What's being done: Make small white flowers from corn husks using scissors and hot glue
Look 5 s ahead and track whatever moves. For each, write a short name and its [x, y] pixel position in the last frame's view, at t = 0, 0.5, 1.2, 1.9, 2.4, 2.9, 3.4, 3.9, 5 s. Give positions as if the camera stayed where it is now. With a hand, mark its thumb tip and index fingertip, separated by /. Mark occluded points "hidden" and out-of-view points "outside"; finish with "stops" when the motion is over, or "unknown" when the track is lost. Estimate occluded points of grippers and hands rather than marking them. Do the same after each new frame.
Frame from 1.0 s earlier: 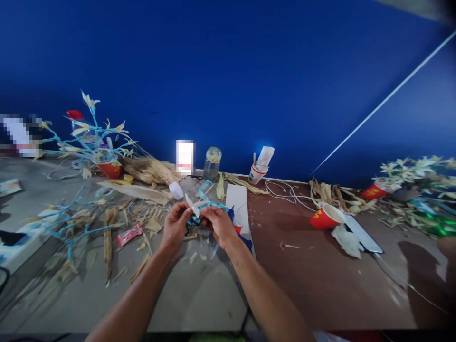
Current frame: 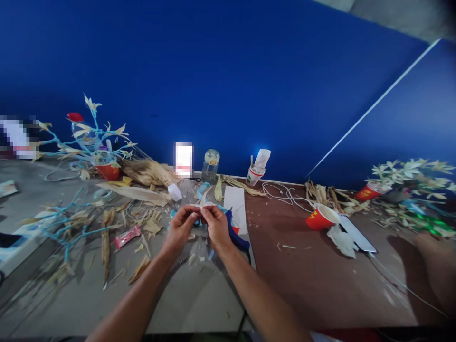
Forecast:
right hand: [202, 209]/[202, 211] [200, 212]/[198, 215] [197, 217]/[194, 216] [196, 215]/[191, 216] [195, 215]/[189, 215] [196, 215]/[194, 220] [195, 216]/[189, 214] [195, 215]/[193, 221] [195, 216]/[191, 221]

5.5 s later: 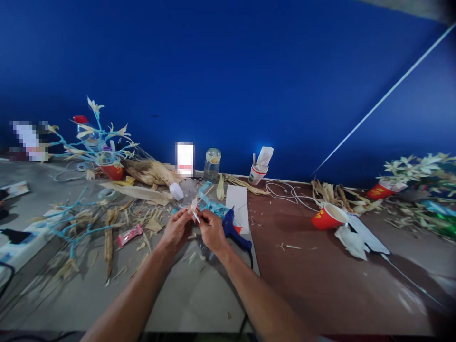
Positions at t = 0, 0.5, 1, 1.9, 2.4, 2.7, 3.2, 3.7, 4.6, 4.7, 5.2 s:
small white corn husk flower: [194, 210] [196, 208] [196, 210] [198, 214] [196, 210] [195, 210] [185, 203] [172, 199] [173, 200] [174, 199] [189, 204]
left hand: [194, 211]/[196, 213] [197, 214]/[197, 209] [201, 213]/[203, 212] [203, 215]/[203, 213] [200, 213]/[198, 212] [200, 212]/[199, 212] [188, 207]/[189, 208] [176, 202]/[177, 205] [176, 203]/[178, 205] [178, 203]/[179, 206] [191, 209]/[193, 210]
right hand: [196, 216]/[193, 223] [199, 214]/[196, 217] [206, 209]/[203, 205] [208, 205]/[203, 211] [207, 206]/[205, 213] [210, 205]/[211, 210] [214, 204]/[214, 203] [223, 198]/[223, 198] [219, 200]/[218, 204] [220, 202]/[218, 203] [204, 208]/[208, 198]

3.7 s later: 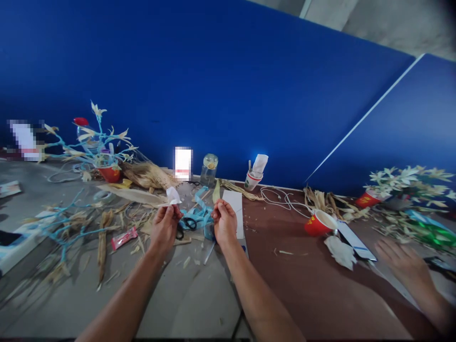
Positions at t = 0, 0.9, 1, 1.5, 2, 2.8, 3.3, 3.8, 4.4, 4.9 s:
small white corn husk flower: [170, 203] [170, 204] [172, 203] [186, 209] [187, 213] [193, 217] [195, 220] [173, 209] [157, 203] [162, 203]
left hand: [174, 206]/[174, 209] [173, 207]/[175, 209] [175, 207]/[176, 211] [188, 213]/[189, 214] [193, 218]/[191, 218] [199, 223]/[199, 223] [201, 226]/[200, 228] [184, 210]/[184, 218] [172, 206]/[167, 209] [168, 206]/[173, 206]
right hand: [220, 203]/[219, 203] [215, 205]/[214, 208] [216, 207]/[214, 208] [200, 213]/[205, 203] [197, 219]/[200, 204] [203, 223]/[197, 208] [203, 224]/[194, 207] [208, 211]/[203, 199] [202, 210]/[199, 205] [187, 207]/[188, 202]

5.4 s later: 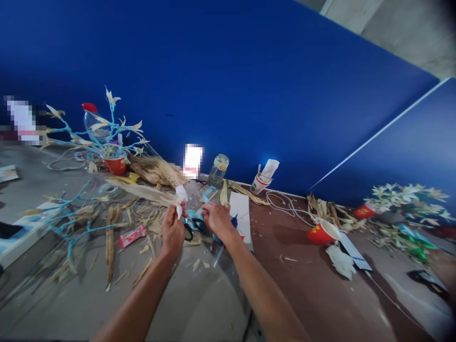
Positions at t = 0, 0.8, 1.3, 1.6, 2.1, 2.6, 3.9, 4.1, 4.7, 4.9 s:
small white corn husk flower: [178, 208] [165, 204] [164, 205] [163, 204] [164, 204] [166, 205] [171, 204] stops
round white spool: [181, 193] [179, 191] [193, 189] [202, 190] [192, 190] [200, 191] stops
left hand: [184, 206]/[185, 206] [169, 204]/[172, 205] [169, 205]/[172, 204] [169, 205]/[170, 204] [169, 205]/[171, 204] [171, 206]/[174, 205] [174, 206]/[177, 206] stops
right hand: [203, 210]/[201, 211] [180, 190]/[186, 190] [197, 186]/[199, 190] [184, 199]/[186, 199] [194, 183]/[192, 186] [203, 184]/[202, 184] [204, 182]/[201, 181] [202, 183]/[200, 182] [204, 186]/[203, 182] [209, 186]/[210, 179]

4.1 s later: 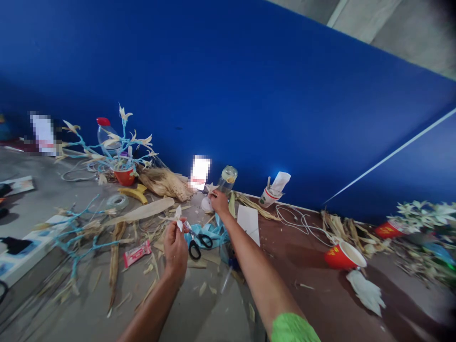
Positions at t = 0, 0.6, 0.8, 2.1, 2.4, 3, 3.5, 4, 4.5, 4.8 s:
small white corn husk flower: [178, 220] [178, 220] [179, 221] [192, 229] [199, 237] [173, 220] [197, 222] [204, 230] [209, 234] [211, 236]
left hand: [182, 222]/[185, 221] [182, 223]/[185, 222] [183, 224]/[186, 222] [196, 233]/[197, 241] [201, 238]/[203, 245] [179, 222]/[185, 230] [203, 227]/[201, 227] [215, 235]/[211, 236] [220, 237]/[216, 238] [222, 239]/[217, 243]
right hand: [210, 195]/[207, 194] [212, 198]/[210, 194] [217, 199]/[218, 191] [172, 210]/[169, 209] [175, 226]/[170, 224] [203, 270]/[204, 264] [223, 237]/[224, 239] [216, 238]/[218, 239] [224, 234]/[225, 237] [223, 236]/[223, 240]

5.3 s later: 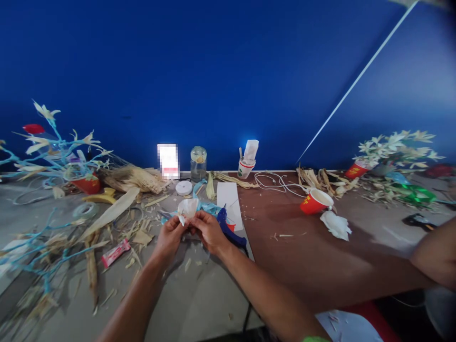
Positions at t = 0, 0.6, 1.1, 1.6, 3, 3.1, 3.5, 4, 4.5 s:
small white corn husk flower: [181, 218] [177, 217] [183, 219] [187, 217] [191, 219] [191, 219] [191, 218] [185, 213] [180, 213]
small pale corn husk piece: [189, 207] [185, 210] [187, 207] [207, 203] [203, 207] [203, 206] [203, 207] [214, 201] [191, 218]
left hand: [190, 219]/[191, 224] [189, 222]/[186, 228] [197, 223]/[193, 223] [188, 219]/[191, 214] [196, 222]/[196, 222] [196, 222]/[196, 222] [192, 221]/[192, 223] [187, 216]/[185, 222] [190, 217]/[187, 215]
right hand: [190, 219]/[195, 222] [202, 209]/[206, 212] [198, 207]/[194, 217] [203, 206]/[203, 211] [197, 211]/[199, 214] [197, 212]/[199, 215] [197, 210]/[199, 214] [209, 202]/[210, 207] [195, 214]/[197, 217]

